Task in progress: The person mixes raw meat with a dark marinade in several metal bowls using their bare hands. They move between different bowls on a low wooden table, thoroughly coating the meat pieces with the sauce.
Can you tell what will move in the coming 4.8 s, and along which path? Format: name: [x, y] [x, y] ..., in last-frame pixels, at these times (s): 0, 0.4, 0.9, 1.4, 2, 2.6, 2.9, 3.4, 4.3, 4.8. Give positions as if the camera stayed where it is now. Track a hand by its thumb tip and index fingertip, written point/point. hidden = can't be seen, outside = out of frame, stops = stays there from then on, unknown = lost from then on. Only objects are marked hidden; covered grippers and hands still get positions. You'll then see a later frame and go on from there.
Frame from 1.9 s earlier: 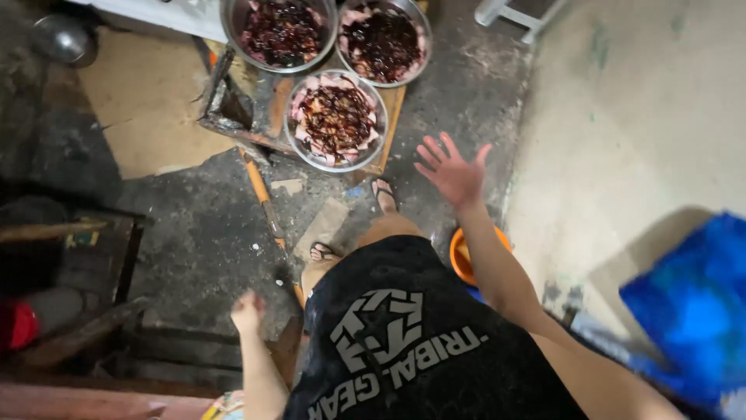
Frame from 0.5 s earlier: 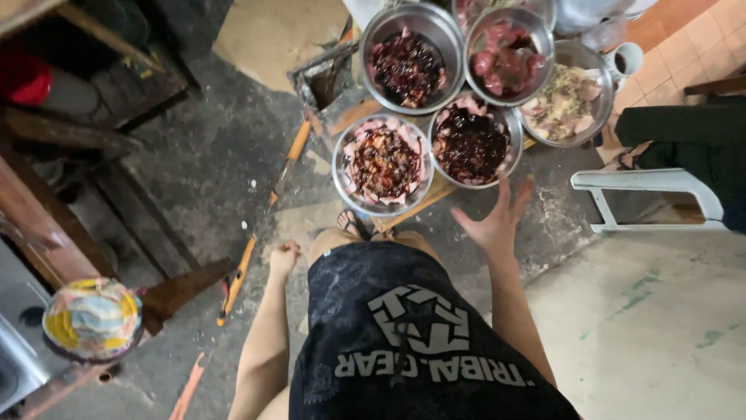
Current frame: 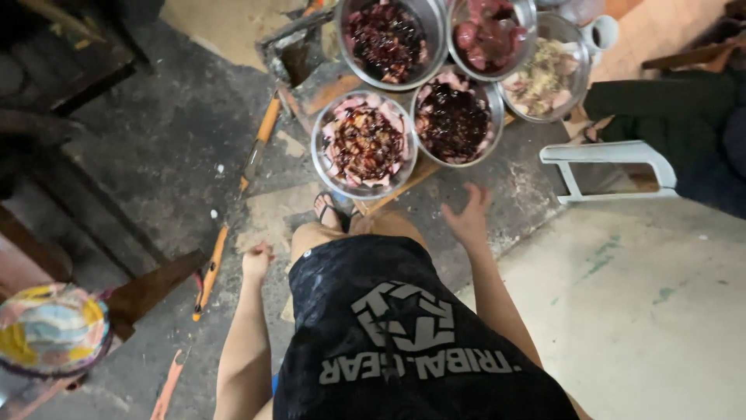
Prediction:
chopped meat in dark marinade: [453, 120] [453, 120] [453, 120] [453, 120] [453, 120] [453, 120] [453, 120] [453, 120] [439, 114] [442, 115]
left hand: [268, 241]/[270, 244] [274, 256]/[274, 262] [312, 241]/[308, 244] [312, 247]/[311, 247] [279, 252]/[278, 254] [269, 249]/[267, 250] [269, 245]/[268, 244] [214, 229]/[195, 238] [274, 274]/[268, 278] [317, 273]/[317, 277]
right hand: [444, 208]/[467, 184] [441, 207]/[456, 194] [472, 201]/[472, 203] [477, 187]/[479, 188] [447, 204]/[452, 202] [433, 227]/[435, 226] [433, 224]/[436, 222] [472, 182]/[512, 178] [448, 137]/[447, 113] [440, 117]/[429, 95]

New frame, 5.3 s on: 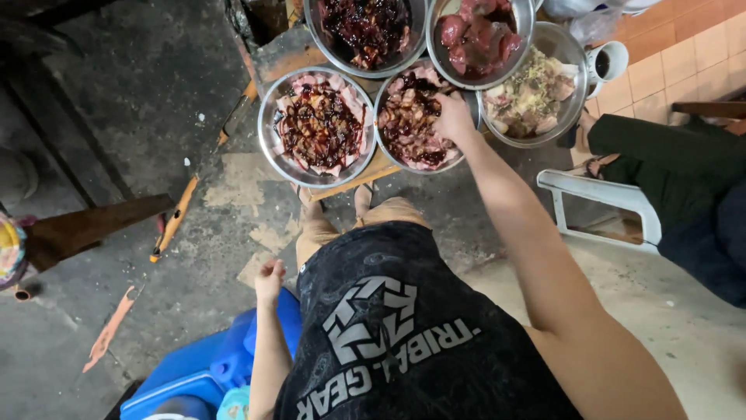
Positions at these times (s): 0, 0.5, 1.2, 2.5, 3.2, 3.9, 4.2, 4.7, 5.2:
left hand: [282, 257]/[280, 260] [279, 255]/[277, 258] [283, 253]/[277, 254] [278, 258]/[276, 262] [279, 253]/[278, 255] [292, 261]/[287, 264] [287, 257]/[280, 259] [266, 253]/[260, 256] [261, 247]/[256, 250]
right hand: [433, 124]/[431, 101] [429, 129]/[432, 107] [424, 144]/[429, 117] [421, 115]/[430, 86] [439, 137]/[444, 112] [444, 160]/[437, 122] [422, 151]/[413, 115] [427, 130]/[429, 105] [423, 120]/[423, 94]

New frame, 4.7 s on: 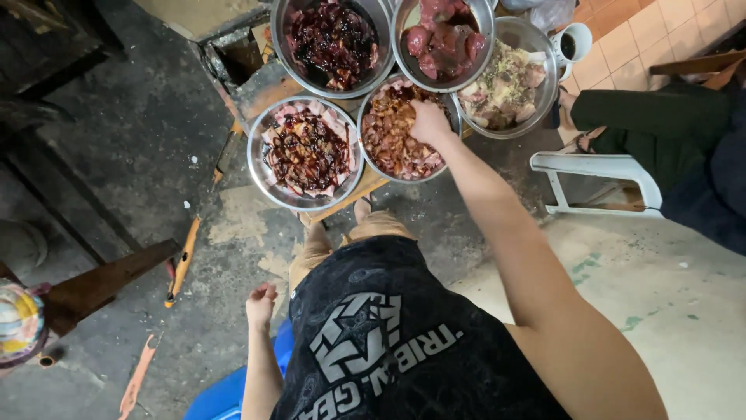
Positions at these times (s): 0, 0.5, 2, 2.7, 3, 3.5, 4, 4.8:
chopped meat in dark marinade: [402, 129] [402, 137] [407, 128] [418, 126] [410, 125] [410, 120] [411, 131] [399, 120]
right hand: [411, 138]/[408, 113] [405, 129]/[401, 104] [420, 133]/[423, 122] [417, 128]/[413, 118] [395, 144]/[380, 123] [383, 131]/[376, 118] [388, 115]/[386, 90] [406, 135]/[407, 98]

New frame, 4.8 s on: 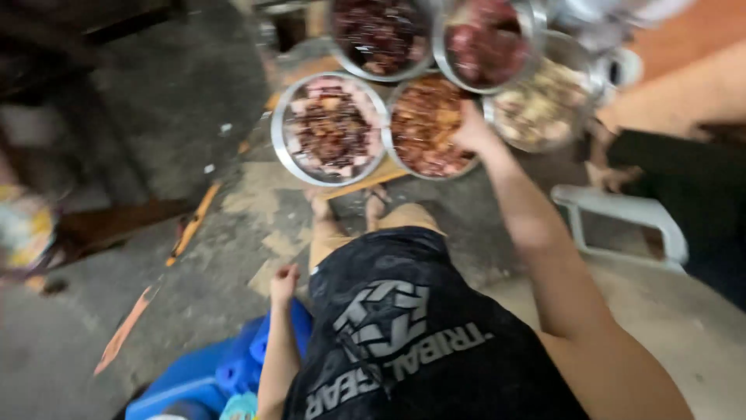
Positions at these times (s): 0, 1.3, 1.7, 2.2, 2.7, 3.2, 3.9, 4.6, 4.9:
left hand: [298, 263]/[298, 268] [301, 262]/[299, 265] [304, 261]/[301, 264] [302, 263]/[300, 267] [298, 264]/[296, 267] [295, 267]/[293, 270] [281, 251]/[280, 254] [265, 232]/[262, 234] [259, 226]/[256, 227]
right hand: [433, 143]/[441, 107] [463, 167]/[448, 136] [437, 164]/[423, 135] [426, 143]/[418, 120] [413, 134]/[411, 114] [414, 129]/[410, 108] [431, 117]/[429, 92] [437, 162]/[456, 134] [422, 159]/[428, 129]

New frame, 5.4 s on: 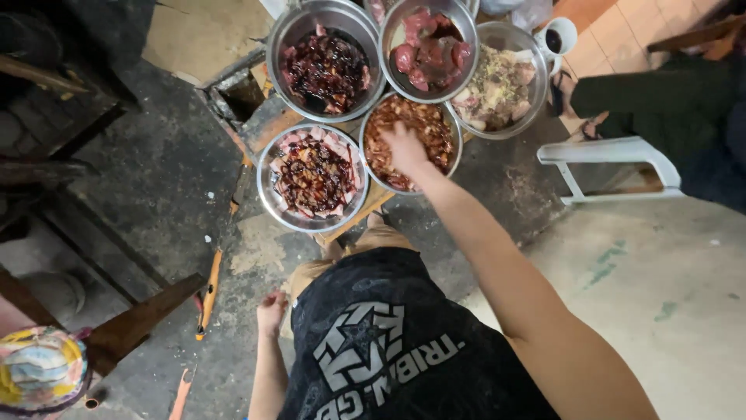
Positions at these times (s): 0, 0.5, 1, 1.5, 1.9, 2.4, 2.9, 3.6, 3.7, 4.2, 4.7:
left hand: [285, 287]/[283, 289] [298, 300]/[296, 303] [317, 301]/[316, 304] [325, 303]/[325, 306] [323, 294]/[320, 296] [322, 302]/[326, 313] [314, 293]/[315, 298] [316, 295]/[319, 303] [314, 293]/[312, 295] [324, 297]/[321, 299] [315, 293]/[314, 299]
right hand: [392, 163]/[386, 142] [403, 152]/[395, 131] [400, 150]/[382, 128] [420, 141]/[416, 109] [425, 148]/[420, 129] [419, 160]/[415, 135] [424, 173]/[406, 149] [426, 143]/[419, 124] [424, 136]/[423, 117] [436, 129]/[434, 120] [459, 134]/[460, 121]

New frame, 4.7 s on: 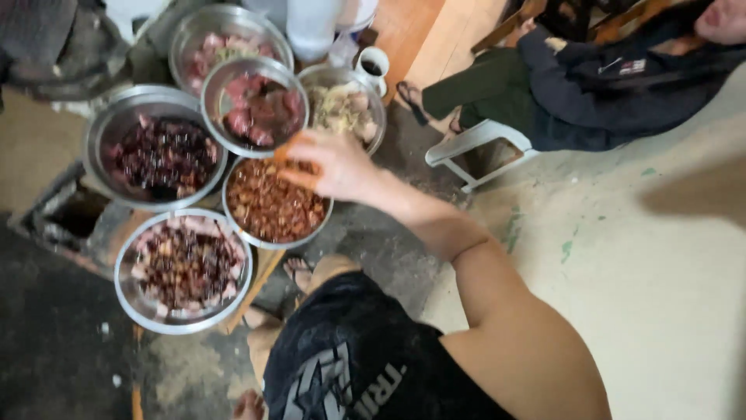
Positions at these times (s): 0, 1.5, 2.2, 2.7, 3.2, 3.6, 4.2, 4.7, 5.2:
chopped meat in dark marinade: [275, 198] [275, 198] [272, 189] [277, 190] [275, 193] [274, 191] [274, 185] stops
left hand: [249, 382]/[251, 390] [258, 378]/[265, 382] [258, 378]/[260, 381] [262, 385]/[262, 390] [254, 382]/[255, 386] [255, 372]/[254, 375] [266, 377]/[268, 380] [265, 387]/[267, 391] [236, 403]/[239, 409]
right hand: [277, 174]/[271, 162] [275, 175]/[274, 161] [295, 197]/[275, 188] [286, 194]/[262, 180] [300, 202]/[279, 167] [313, 210]/[284, 179] [297, 199]/[280, 187] [267, 215]/[251, 197] [259, 198]/[252, 192]

